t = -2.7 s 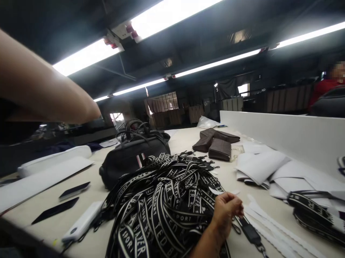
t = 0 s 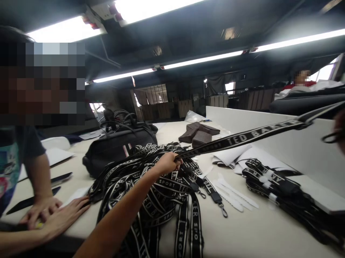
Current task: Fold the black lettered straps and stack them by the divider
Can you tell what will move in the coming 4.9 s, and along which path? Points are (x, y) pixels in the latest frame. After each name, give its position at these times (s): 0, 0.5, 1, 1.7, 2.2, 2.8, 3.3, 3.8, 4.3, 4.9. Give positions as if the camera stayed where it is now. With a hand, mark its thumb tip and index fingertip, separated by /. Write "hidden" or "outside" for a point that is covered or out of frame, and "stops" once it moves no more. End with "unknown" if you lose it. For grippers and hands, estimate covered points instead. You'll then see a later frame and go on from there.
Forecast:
black lettered strap: (245, 135) (214, 158) (254, 167) (210, 172) (295, 130) (336, 171) (322, 190) (334, 183) outside (336, 168)
left hand: (183, 165)/(183, 165) (197, 123)/(202, 116) (239, 108)/(254, 102) (200, 83)/(211, 78) (231, 222)/(235, 193) outside outside outside outside (288, 132)/(277, 128)

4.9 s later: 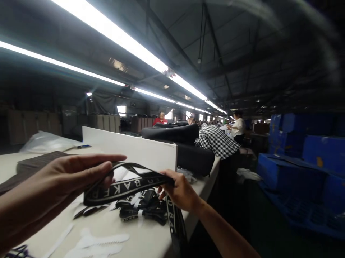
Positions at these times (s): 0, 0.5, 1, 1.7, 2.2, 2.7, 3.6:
black lettered strap: (146, 182) (119, 218) (124, 208) (75, 200) outside outside (71, 234)
white paper tie strip: hidden hidden hidden hidden hidden outside (76, 241)
left hand: (111, 168)/(118, 161) (135, 204)/(136, 207) (127, 205)/(126, 207) (64, 219)/(64, 212) outside (4, 238)/(6, 234) (67, 238)/(74, 232)
right hand: (160, 182)/(153, 176) (146, 185)/(134, 176) (127, 183)/(127, 171) (96, 177)/(91, 168) (69, 235)/(68, 232) outside/(73, 255) (75, 237)/(79, 234)

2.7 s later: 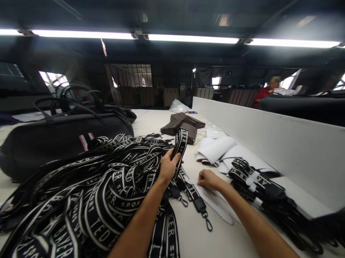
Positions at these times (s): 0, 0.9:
black lettered strap: (178, 150) (207, 174)
white paper tie strip: (204, 192) (209, 181)
left hand: (182, 153)/(181, 151) (209, 177)/(208, 173)
right hand: (199, 183)/(200, 183) (210, 179)/(209, 176)

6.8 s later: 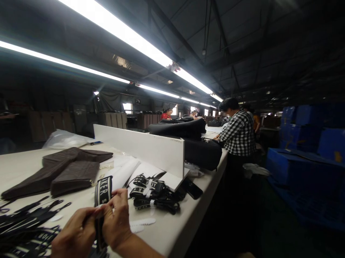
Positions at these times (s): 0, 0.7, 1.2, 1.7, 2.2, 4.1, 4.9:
black lettered strap: (102, 210) (111, 228) (126, 201) (159, 162) (159, 168) stops
black lettered strap: hidden hidden hidden hidden outside (199, 179) (162, 198)
white paper tie strip: (101, 209) (112, 218) (127, 209) (158, 163) (157, 168) stops
left hand: (97, 213)/(97, 213) (107, 220)/(108, 224) (118, 206)/(115, 215) (91, 222)/(93, 221) outside (209, 182)/(213, 197) unknown
right hand: (109, 209)/(104, 212) (111, 214)/(106, 216) (128, 207)/(125, 193) (155, 165)/(155, 159) outside (231, 190)/(219, 174) (187, 255)/(181, 244)

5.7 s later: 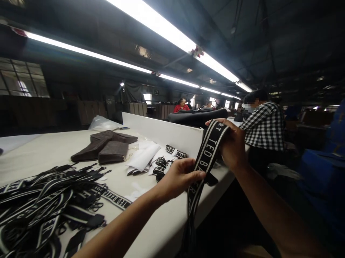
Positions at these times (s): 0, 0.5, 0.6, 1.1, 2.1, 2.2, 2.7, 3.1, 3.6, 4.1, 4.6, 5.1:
black lettered strap: (205, 158) (210, 150) (208, 152) (179, 171) (152, 187) (151, 187) (143, 179) (118, 182) (102, 196) (117, 187) (114, 187) (124, 192)
white paper tie strip: hidden hidden hidden hidden hidden hidden hidden hidden (140, 193) (144, 190) (146, 171) (133, 189)
left hand: (209, 174)/(206, 174) (204, 184)/(206, 173) (204, 191)/(208, 188) (178, 167)/(178, 171) (151, 163)/(155, 162) (149, 163)/(152, 160) (141, 166)/(145, 166) (118, 177)/(120, 177) (106, 188)/(106, 186) (117, 184)/(116, 182) (116, 182)/(114, 179) (125, 186)/(128, 184)
right hand: (212, 128)/(206, 125) (215, 111)/(208, 108) (212, 108)/(205, 106) (194, 167)/(182, 163) (152, 192)/(149, 187) (150, 190)/(150, 184) (142, 170)/(143, 169) (128, 171)/(125, 176) (138, 194)/(140, 194) (140, 185)/(142, 185) (141, 171)/(143, 170) (128, 181)/(129, 182)

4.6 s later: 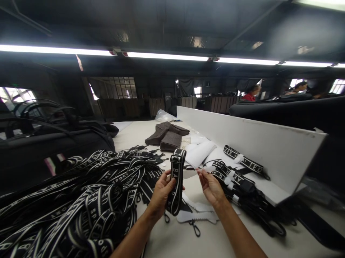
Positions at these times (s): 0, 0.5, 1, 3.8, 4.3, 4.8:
black lettered strap: (176, 181) (184, 189) (178, 189) (186, 179) (187, 179) (179, 195)
white paper tie strip: (205, 172) (192, 188) (188, 182) (178, 183) (177, 184) (176, 186)
left hand: (178, 178)/(175, 171) (186, 185)/(187, 181) (181, 182)/(178, 178) unknown
right hand: (200, 170)/(202, 170) (187, 178)/(188, 179) (185, 180)/(190, 187) (179, 188)/(177, 184) (178, 188)/(177, 182) (175, 185)/(176, 191)

